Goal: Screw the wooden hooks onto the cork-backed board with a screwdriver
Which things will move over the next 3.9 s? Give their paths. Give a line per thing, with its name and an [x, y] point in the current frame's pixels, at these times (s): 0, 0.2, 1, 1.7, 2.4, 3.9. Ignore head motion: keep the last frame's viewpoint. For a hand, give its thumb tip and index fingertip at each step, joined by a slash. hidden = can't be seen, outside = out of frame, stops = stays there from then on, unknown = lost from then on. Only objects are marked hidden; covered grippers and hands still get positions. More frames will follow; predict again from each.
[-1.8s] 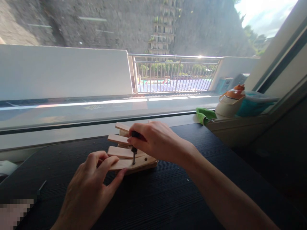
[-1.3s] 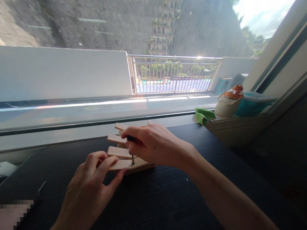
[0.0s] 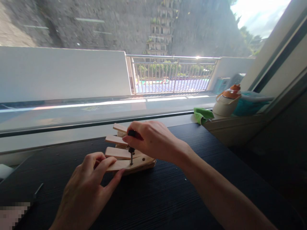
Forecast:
left hand: [119, 169]/[115, 160] [119, 168]/[115, 159] [109, 157]/[105, 154] [126, 169]/[119, 160] [127, 169]/[122, 163] [129, 169]/[127, 165]
right hand: [124, 139]/[127, 135] [124, 145]/[120, 140] [126, 143]/[124, 141] [128, 143]/[126, 142] [127, 148]/[127, 144] [130, 142]/[130, 140]

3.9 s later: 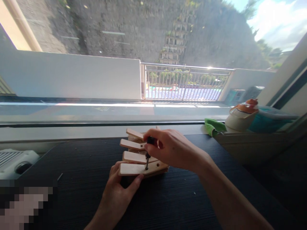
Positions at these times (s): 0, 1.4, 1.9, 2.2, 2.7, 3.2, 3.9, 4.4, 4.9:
right hand: [146, 146]/[145, 144] [143, 145]/[144, 143] [145, 140]/[151, 143] [143, 147]/[147, 147] [145, 140]/[152, 144] [147, 142]/[147, 144] [146, 143]/[147, 147] [145, 144]/[147, 144] [145, 140]/[151, 144]

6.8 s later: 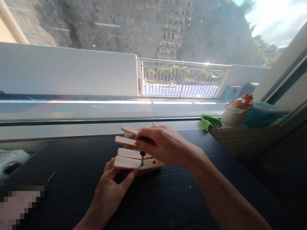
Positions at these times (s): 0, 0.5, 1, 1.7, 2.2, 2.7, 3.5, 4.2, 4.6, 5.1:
left hand: [135, 169]/[133, 164] [135, 168]/[133, 164] [132, 165]/[123, 156] [128, 165]/[127, 164] [121, 159]/[122, 157] [120, 158]/[122, 158] [117, 156]/[126, 159] [117, 157]/[125, 162] [118, 157]/[127, 160] [117, 156]/[127, 158]
right hand: [139, 142]/[139, 144] [139, 141]/[141, 141] [136, 138]/[145, 140] [139, 139]/[146, 142] [139, 138]/[145, 141] [138, 142]/[138, 143] [136, 143]/[139, 144] [137, 142]/[142, 146] [137, 135]/[146, 141] [139, 140]/[141, 142]

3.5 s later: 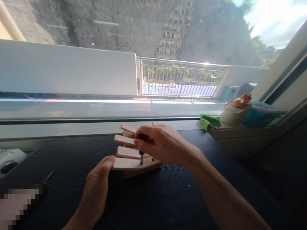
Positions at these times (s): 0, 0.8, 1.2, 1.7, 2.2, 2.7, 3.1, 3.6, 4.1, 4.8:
left hand: [116, 156]/[125, 158] [116, 156]/[124, 162] [117, 156]/[126, 159] [116, 156]/[126, 158] [117, 157]/[126, 159] [119, 158]/[125, 156] [126, 162]/[128, 159] stops
right hand: [136, 142]/[138, 143] [136, 141]/[141, 145] [136, 134]/[145, 140] [138, 140]/[140, 142] [137, 142]/[137, 141] [137, 136]/[146, 139] [140, 138]/[139, 139] [133, 141]/[140, 140] [136, 138]/[146, 141] [135, 139]/[144, 140]

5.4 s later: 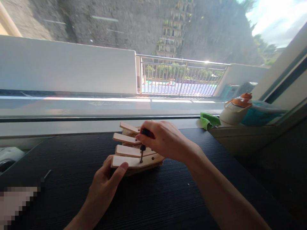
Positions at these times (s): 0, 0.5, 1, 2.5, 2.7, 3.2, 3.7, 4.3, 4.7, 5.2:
right hand: [137, 135]/[145, 139] [135, 141]/[135, 141] [134, 136]/[143, 139] [137, 135]/[142, 141] [135, 139]/[134, 141] [135, 135]/[141, 140] [136, 138]/[142, 140] [140, 139]/[143, 141] [137, 137]/[141, 140] [135, 140]/[142, 140]

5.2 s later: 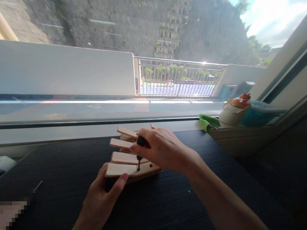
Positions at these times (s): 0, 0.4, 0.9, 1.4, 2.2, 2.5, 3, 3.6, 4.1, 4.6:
right hand: [131, 147]/[139, 146] [134, 151]/[133, 149] [133, 145]/[143, 145] [132, 150]/[137, 152] [132, 151]/[136, 149] [132, 146]/[139, 144] [134, 144]/[140, 144] [131, 149]/[136, 152] [139, 146]/[135, 149] [136, 144]/[140, 144]

